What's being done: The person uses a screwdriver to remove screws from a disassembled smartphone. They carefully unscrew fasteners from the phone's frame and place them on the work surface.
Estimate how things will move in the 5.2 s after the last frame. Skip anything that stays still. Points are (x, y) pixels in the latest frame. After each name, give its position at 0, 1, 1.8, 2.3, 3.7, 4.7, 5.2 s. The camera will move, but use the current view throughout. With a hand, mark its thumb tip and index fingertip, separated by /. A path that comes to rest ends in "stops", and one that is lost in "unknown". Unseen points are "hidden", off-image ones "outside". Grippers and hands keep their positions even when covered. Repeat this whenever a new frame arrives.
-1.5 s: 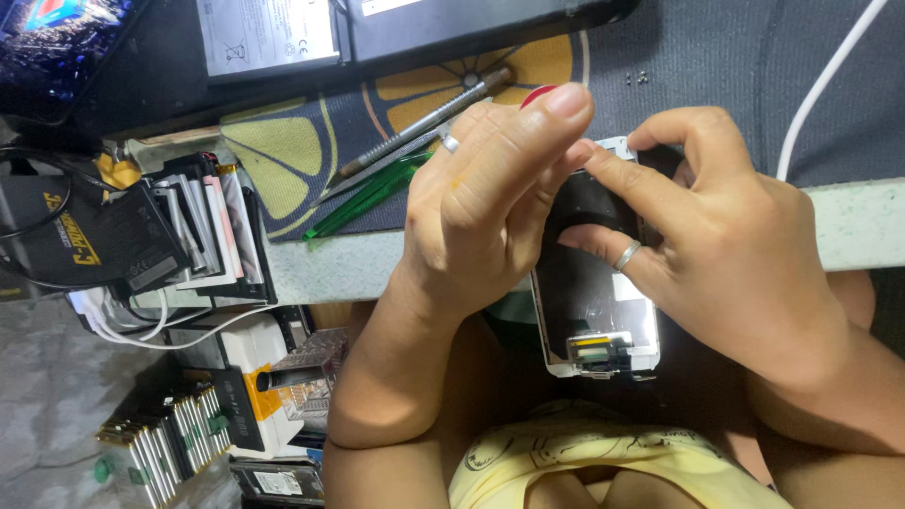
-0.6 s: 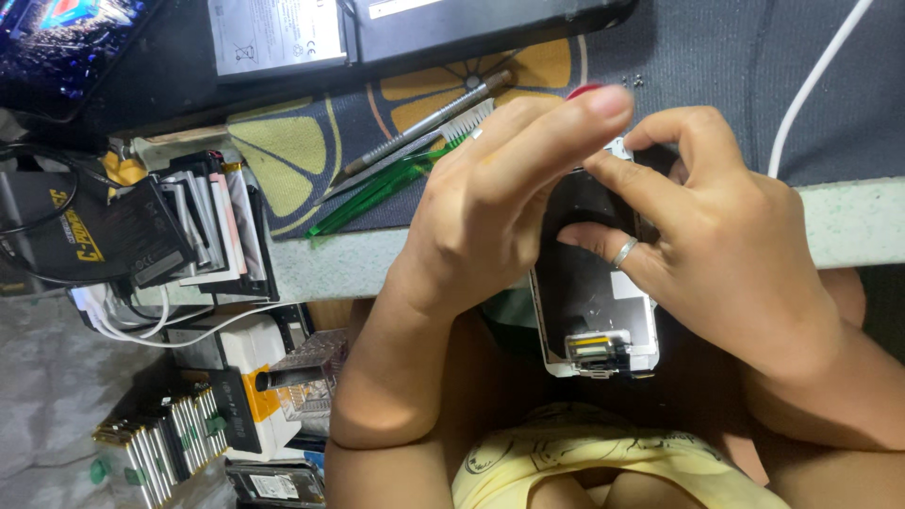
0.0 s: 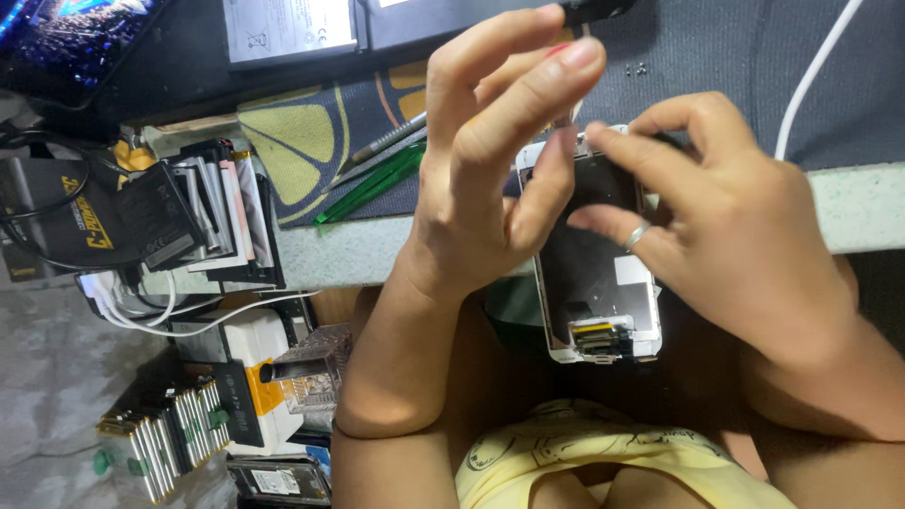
red-capped precision screwdriver: (561, 85) (565, 96) (541, 94) (553, 96) (543, 93) (613, 261) (624, 279)
left hand: (570, 120)/(563, 64) (584, 119)/(575, 63) (582, 115)/(511, 62) (586, 110)/(528, 62) (572, 108)/(507, 52) (599, 288)/(581, 207) (573, 288)/(577, 219)
right hand: (586, 222)/(603, 135) (585, 168)/(593, 111) (581, 154)/(599, 137) (584, 154)/(593, 130) (586, 157)/(589, 133) (609, 142)/(619, 135) (712, 127)/(719, 117)

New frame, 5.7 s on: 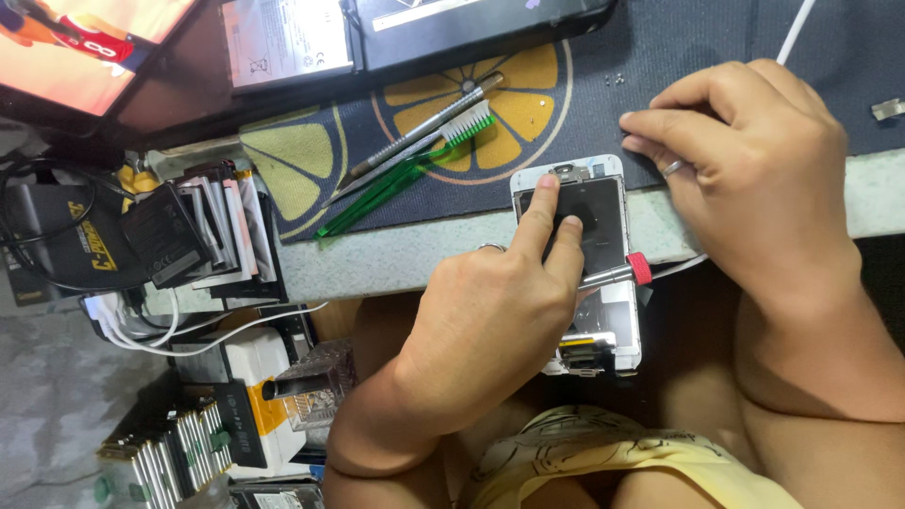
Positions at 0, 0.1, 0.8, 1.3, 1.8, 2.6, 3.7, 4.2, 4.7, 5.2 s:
red-capped precision screwdriver: (611, 274) (610, 276) (582, 265) (445, 178) (471, 158) (505, 170) (592, 167) hidden hidden hidden
white smartphone screen assembly: (577, 266) (576, 267) (576, 265) (555, 265) (556, 271) stops
dark metal screen backplate: (593, 257) (592, 259) (580, 280) (549, 267) (548, 272) (543, 274) (548, 292) (547, 288) (550, 283) (552, 280)
left hand: (541, 277)/(560, 221) (541, 277)/(560, 221) (574, 281)/(554, 220) (507, 187)/(492, 151) (521, 169)/(486, 139) (550, 168)/(520, 149) (574, 179)/(576, 147) (569, 165)/(556, 151) (584, 173)/(560, 149) (569, 175)/(550, 151)
right hand: (638, 142)/(643, 132) (638, 140)/(646, 128) (619, 250)/(594, 194) (566, 276)/(569, 189) (562, 280)/(559, 196) (562, 282)/(560, 199) (564, 281)/(565, 200) (564, 279)/(570, 209) (558, 219)/(607, 148) (568, 212)/(593, 153)

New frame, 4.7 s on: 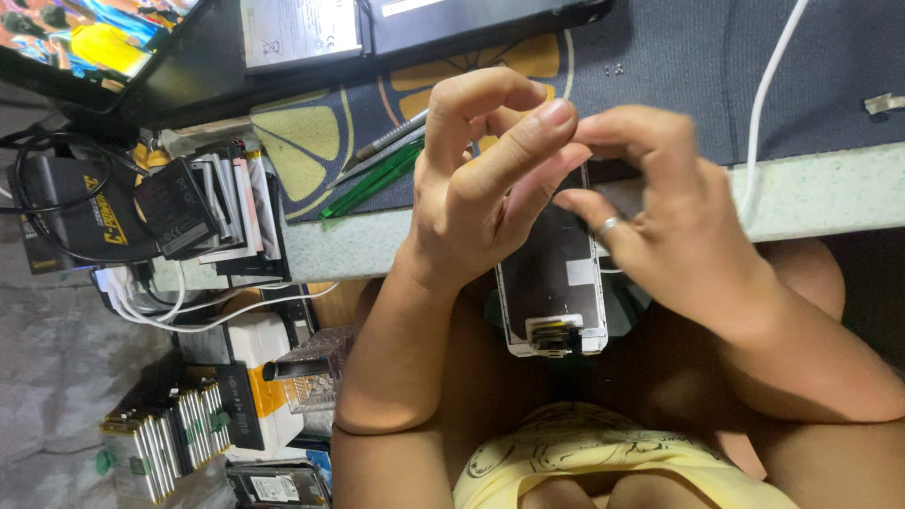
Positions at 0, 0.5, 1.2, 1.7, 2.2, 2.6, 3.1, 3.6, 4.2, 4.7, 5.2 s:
red-capped precision screwdriver: hidden hidden (548, 139) (514, 129) (526, 134) (537, 135) (560, 132) (560, 138) (527, 154) (525, 216) (542, 230)
left hand: (583, 147)/(557, 110) (568, 148)/(548, 113) (565, 137)/(525, 102) (549, 141)/(486, 92) (555, 137)/(499, 100) (559, 139)/(511, 105) (583, 155)/(540, 114) (581, 159)/(535, 127) (560, 178)/(507, 131) (513, 220)/(515, 190) (496, 220)/(515, 173)
right hand: (557, 196)/(605, 123) (568, 194)/(593, 131) (567, 197)/(592, 135) (562, 198)/(571, 146) (561, 194)/(568, 145) (563, 191)/(571, 145) (562, 192)/(571, 141) (561, 191)/(570, 139) (559, 181)/(571, 165) (572, 179)/(580, 161) (668, 124)/(669, 111)

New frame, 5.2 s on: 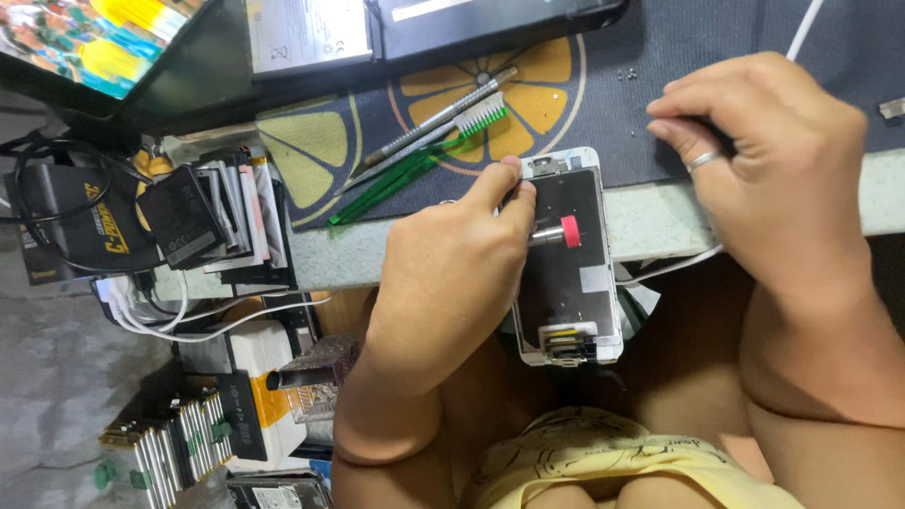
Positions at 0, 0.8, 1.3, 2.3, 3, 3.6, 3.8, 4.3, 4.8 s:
small metal bracket: (550, 165) (550, 165) (541, 162) (643, 99) (623, 78) (614, 67) (631, 60) (648, 106) (641, 116)
left hand: (502, 226)/(520, 178) (500, 228)/(527, 182) (497, 229)/(516, 184) (514, 241)/(499, 227) (523, 255)/(515, 212) (531, 261)/(519, 203) (523, 258)/(517, 209) (533, 255)/(515, 210) (534, 255)/(517, 205)
right hand: (674, 127)/(676, 114) (662, 136)/(657, 115) (559, 172)/(569, 163) (679, 111)/(696, 115) (657, 76)/(668, 80) (656, 75)/(669, 74) (671, 73)/(680, 66) (682, 93)/(687, 90) (660, 100)/(675, 104)

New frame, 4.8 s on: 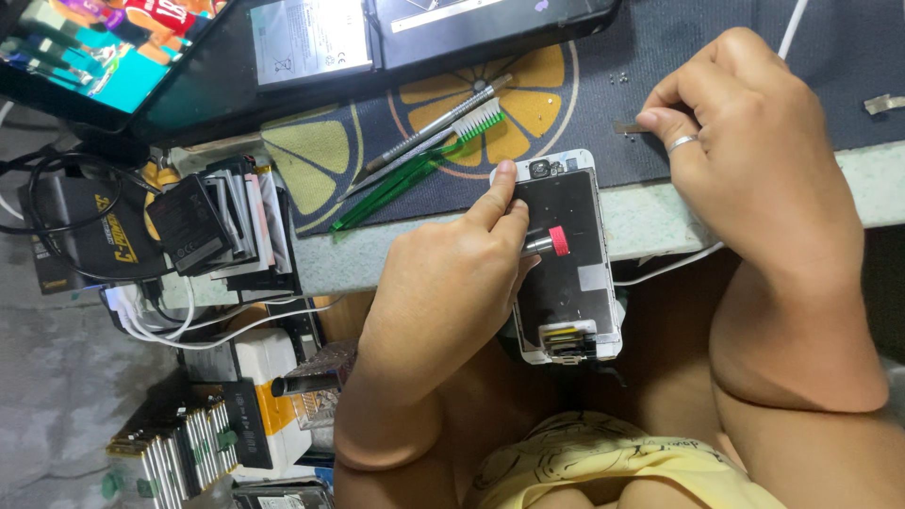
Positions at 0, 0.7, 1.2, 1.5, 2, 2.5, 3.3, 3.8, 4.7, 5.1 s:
red-capped precision screwdriver: (540, 243) (540, 244) (520, 250) (504, 247) (511, 213) (530, 222) (525, 186) (499, 182) (543, 183) (544, 175)
left hand: (529, 263)/(512, 215) (526, 262)/(510, 220) (509, 269)/(515, 216) (499, 264)/(511, 219) (510, 218)/(527, 175) (513, 214)/(538, 178) (543, 215)/(522, 184) (533, 204)/(522, 176) (540, 215)/(532, 183) (542, 211)/(526, 182)
right hand: (648, 112)/(663, 115) (655, 119)/(653, 109) (611, 323)/(584, 238) (629, 352)/(560, 270) (619, 324)/(565, 266) (620, 329)/(567, 269) (615, 327)/(559, 272) (617, 328)/(567, 276) (619, 317)/(578, 277) (612, 324)/(576, 276)

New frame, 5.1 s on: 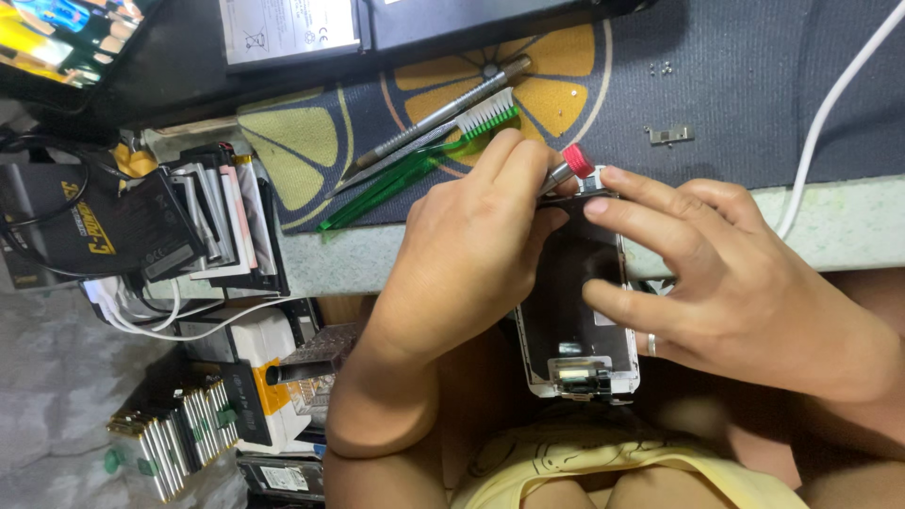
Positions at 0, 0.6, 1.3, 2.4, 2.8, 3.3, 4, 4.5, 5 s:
red-capped precision screwdriver: (560, 173) (545, 178) (505, 192) (463, 173) (468, 180) (473, 209) (488, 296) (452, 296) (472, 201)
white smartphone screen assembly: (574, 283) (572, 284) (559, 278) (544, 272) (550, 268) (556, 268) (554, 263) (508, 232) (546, 168)
dark metal screen backplate: (573, 284) (570, 287) (559, 283) (544, 282) (557, 287) (567, 292) (569, 290) (641, 322) (679, 167)
left hand: (555, 213)/(539, 182) (552, 221)/(552, 182) (535, 241)/(550, 189) (506, 223)/(509, 194) (533, 239)/(510, 212) (517, 282)/(516, 222) (521, 313)/(532, 296) (504, 312)/(500, 296) (510, 226)/(496, 256)
right hand: (627, 339)/(590, 290) (620, 330)/(597, 263) (632, 316)/(597, 250) (608, 359)/(613, 258) (573, 323)/(588, 252) (591, 330)/(578, 258) (594, 331)/(577, 253) (635, 339)/(611, 332) (688, 247)/(719, 209)

